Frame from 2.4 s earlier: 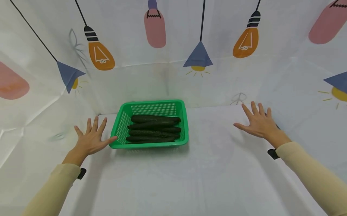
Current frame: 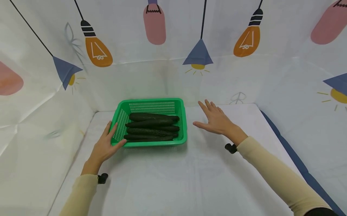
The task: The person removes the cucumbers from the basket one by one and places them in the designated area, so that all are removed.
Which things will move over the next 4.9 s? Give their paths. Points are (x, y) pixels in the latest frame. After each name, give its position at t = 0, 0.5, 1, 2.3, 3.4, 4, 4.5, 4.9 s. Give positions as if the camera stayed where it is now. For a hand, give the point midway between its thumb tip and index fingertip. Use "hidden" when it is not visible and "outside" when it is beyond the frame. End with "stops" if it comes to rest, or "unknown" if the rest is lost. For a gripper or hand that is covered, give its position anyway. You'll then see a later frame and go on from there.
right hand: (198, 113) (180, 108) (164, 104) (153, 108) (148, 123) stops

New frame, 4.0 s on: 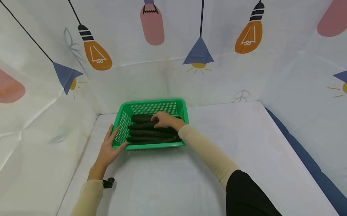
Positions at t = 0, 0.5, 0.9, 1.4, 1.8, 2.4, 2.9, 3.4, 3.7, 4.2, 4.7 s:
dark green cucumber: (153, 125) (152, 125) (152, 124) (148, 119) (150, 113) (170, 103) (190, 99) (205, 102) (208, 105) (210, 113) (210, 115)
right hand: (151, 125) (151, 124) (151, 124) (149, 117) (154, 112) (176, 101) (196, 99) (211, 101) (215, 104) (216, 112) (217, 115)

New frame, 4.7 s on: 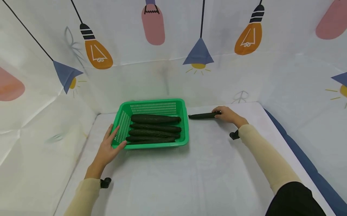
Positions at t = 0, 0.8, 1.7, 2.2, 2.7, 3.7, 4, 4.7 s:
right hand: (216, 115) (215, 115) (215, 113) (215, 112) (213, 103) (165, 99) (156, 102) (153, 111)

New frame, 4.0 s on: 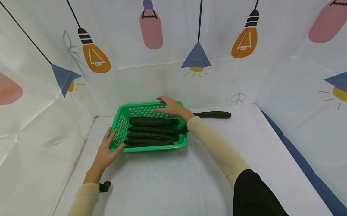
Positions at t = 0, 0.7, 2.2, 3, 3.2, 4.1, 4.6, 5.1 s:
right hand: (155, 104) (151, 113) (155, 123) (155, 123) unknown

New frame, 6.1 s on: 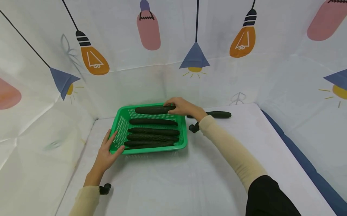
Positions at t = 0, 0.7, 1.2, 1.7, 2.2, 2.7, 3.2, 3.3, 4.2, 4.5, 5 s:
thick dark green cucumber: (161, 110) (173, 109) (182, 109) (194, 110) (206, 112) (213, 113) (212, 117) stops
right hand: (165, 110) (179, 108) (189, 109) (202, 109) (212, 111) (219, 113) (217, 117) (216, 117) (215, 120) stops

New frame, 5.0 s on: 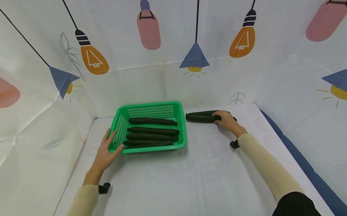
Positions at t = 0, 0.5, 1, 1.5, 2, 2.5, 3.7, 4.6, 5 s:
right hand: (215, 120) (211, 115) (194, 108) (173, 106) (155, 110) (150, 116) (149, 124) (151, 130) (151, 131)

